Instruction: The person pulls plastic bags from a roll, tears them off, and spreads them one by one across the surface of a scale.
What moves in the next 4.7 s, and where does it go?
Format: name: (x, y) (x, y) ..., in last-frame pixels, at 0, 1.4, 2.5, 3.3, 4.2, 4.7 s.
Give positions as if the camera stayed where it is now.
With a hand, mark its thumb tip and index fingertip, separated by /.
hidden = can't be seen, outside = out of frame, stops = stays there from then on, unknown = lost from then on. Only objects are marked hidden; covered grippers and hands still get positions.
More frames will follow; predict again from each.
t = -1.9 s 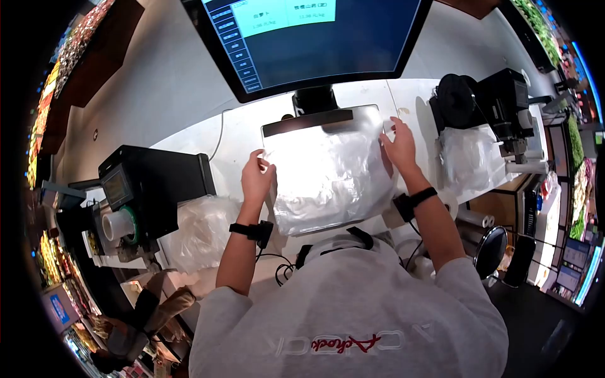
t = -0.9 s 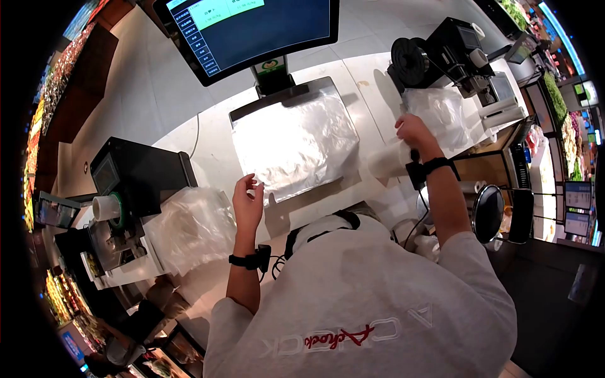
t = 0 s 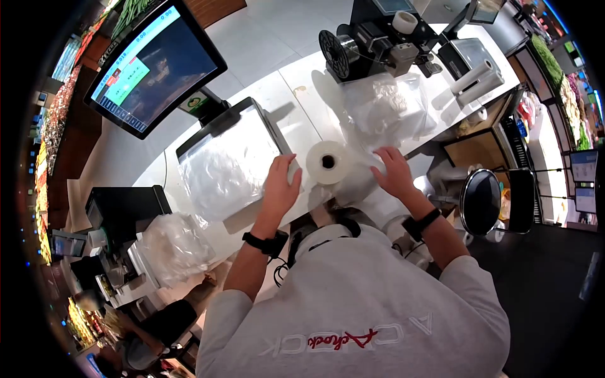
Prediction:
roll of plastic bags: (328, 164) (328, 164) hidden (331, 166) (346, 164) (330, 163)
clear plastic bag: (360, 180) (379, 195) (231, 187) (231, 167) stops
clear plastic bag: hidden hidden hidden hidden (365, 208) (365, 180)
left hand: (299, 171)/(294, 157) (372, 201)/(372, 170) (179, 191)/(184, 194) (182, 196)/(178, 193) (213, 190)/(211, 183) (323, 156)/(314, 140)
right hand: (375, 167)/(377, 152) (380, 198)/(382, 195) (256, 142)/(261, 143) (337, 130)/(361, 143) (382, 221)/(383, 219) (349, 150)/(350, 140)

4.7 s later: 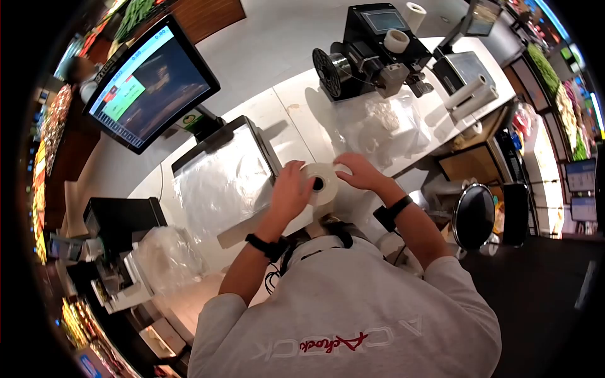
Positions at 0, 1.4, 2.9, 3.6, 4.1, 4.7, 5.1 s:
roll of plastic bags: (320, 184) (294, 197) (311, 187) (324, 185) (316, 186) (324, 181) (326, 182)
clear plastic bag: (354, 200) (304, 233) (223, 185) stops
clear plastic bag: hidden hidden hidden (322, 225) (346, 218) (351, 200) (354, 199)
left hand: (311, 179)/(303, 163) (277, 240)/(275, 236) (175, 219)/(170, 212) (191, 226)/(189, 217) (248, 201)/(246, 188) (325, 170)/(316, 160) (325, 171)/(317, 161)
right hand: (338, 172)/(339, 162) (306, 239)/(307, 232) (323, 160)/(345, 165) (326, 252)/(329, 251) (357, 182)/(366, 173) (336, 176)/(337, 169) (344, 177)/(344, 177)

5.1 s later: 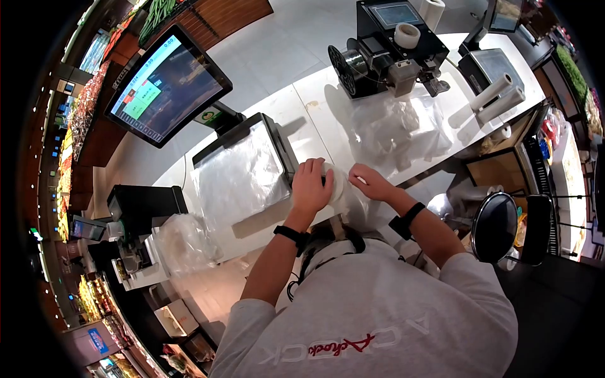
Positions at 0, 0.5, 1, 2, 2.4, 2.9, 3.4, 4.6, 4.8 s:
roll of plastic bags: (332, 182) (329, 183) (326, 184) (321, 184) (321, 184) (315, 186) (307, 193) (325, 186) (331, 185)
clear plastic bag: (360, 201) (368, 208) (345, 226) (225, 198) (231, 184) (226, 179) (232, 179) (237, 180) (237, 180)
clear plastic bag: hidden hidden hidden hidden hidden hidden (334, 168) (362, 199) (361, 196)
left hand: (330, 172)/(322, 161) (329, 172)/(321, 163) (328, 224)/(325, 194) (182, 192)/(188, 196) (194, 179)/(196, 186) (219, 203)/(213, 186) (228, 201)/(218, 185) (308, 180)/(300, 163) (327, 171)/(317, 161)
right hand: (351, 178)/(352, 178) (382, 203)/(386, 201) (356, 218)/(354, 215) (253, 164)/(261, 166) (257, 146)/(264, 139) (341, 160)/(361, 168) (316, 160)/(318, 157) (339, 169)/(337, 161) (339, 167)/(345, 166)

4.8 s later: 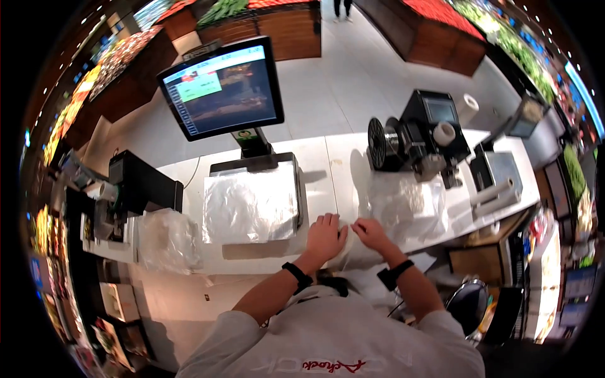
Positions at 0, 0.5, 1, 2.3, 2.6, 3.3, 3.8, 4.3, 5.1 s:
clear plastic bag: (361, 257) (380, 264) (352, 286) (247, 207) stops
clear plastic bag: hidden hidden hidden hidden hidden (311, 256) (382, 271) (359, 255) (374, 276)
left hand: (344, 228)/(337, 217) (343, 229)/(335, 221) (345, 286)/(352, 271) (209, 188)/(206, 182) (204, 191)/(199, 179) (234, 218)/(230, 200) (256, 223)/(253, 203) (339, 230)/(334, 211) (347, 228)/(343, 220)
right hand: (352, 227)/(356, 228) (396, 267)/(400, 269) (346, 278)/(349, 275) (287, 178)/(292, 181) (325, 181)/(334, 182) (299, 245)/(302, 244) (399, 280)/(402, 280) (358, 235)/(361, 232) (398, 276)/(401, 279)

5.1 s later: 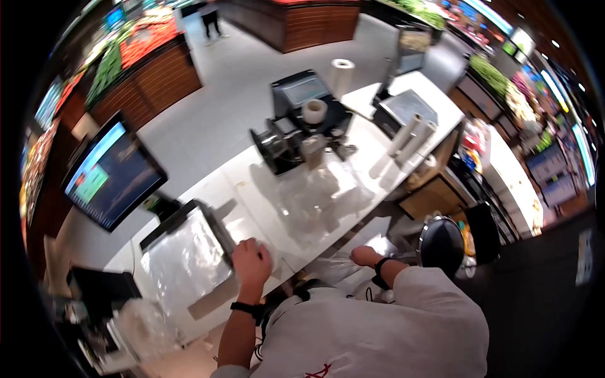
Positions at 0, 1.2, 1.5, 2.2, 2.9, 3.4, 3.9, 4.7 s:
roll of plastic bags: (264, 258) (256, 258) (256, 258) (248, 263) (261, 259) (277, 254) (264, 258) (260, 258)
clear plastic bag: (331, 267) (196, 299) (192, 270) (180, 265) (185, 260) stops
clear plastic bag: hidden hidden hidden hidden (249, 270) (320, 271) (293, 258) (319, 264)
left hand: (261, 247)/(255, 242) (150, 300)/(152, 298) (151, 281)/(152, 279) (159, 281)/(150, 267) (170, 284)/(158, 271) (187, 285)/(174, 272) (256, 248)/(246, 239) (259, 251)/(243, 237)
right hand: (349, 258)/(355, 258) (211, 287)/(214, 283) (203, 237)/(205, 230) (256, 231)/(280, 234) (236, 261)/(238, 259) (340, 277)/(340, 277) (274, 247)/(273, 243) (332, 256)/(337, 254)

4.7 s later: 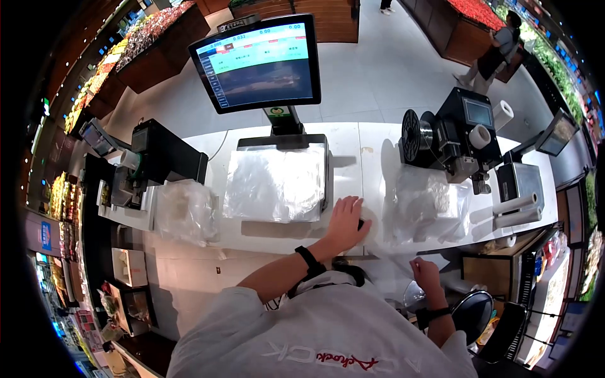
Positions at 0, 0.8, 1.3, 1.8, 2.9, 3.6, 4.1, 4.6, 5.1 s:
roll of plastic bags: (362, 226) (362, 223) (362, 223) (345, 223) (352, 224) (365, 225) (355, 224) (355, 224) hidden
clear plastic bag: (391, 263) (264, 220) (277, 189) (267, 179) (274, 184) (274, 184) (274, 184) (274, 184) hidden
clear plastic bag: hidden hidden hidden hidden (396, 255) (385, 248) (391, 260) (318, 245) (271, 194)
left hand: (368, 221)/(363, 199) (230, 199)/(232, 200) (236, 166)/(236, 161) (236, 187)/(234, 171) (301, 216)/(300, 193) (364, 209)/(356, 206) (388, 246)/(394, 225) (287, 232)/(286, 231) (235, 176)/(235, 172)
right hand: (411, 263)/(415, 265) (296, 218)/(303, 217) (314, 164)/(319, 166) (371, 196)/(390, 210) (412, 254)/(419, 248) (379, 228)/(379, 235) (402, 266)/(407, 267) (351, 254)/(356, 249) (319, 171)/(323, 171)

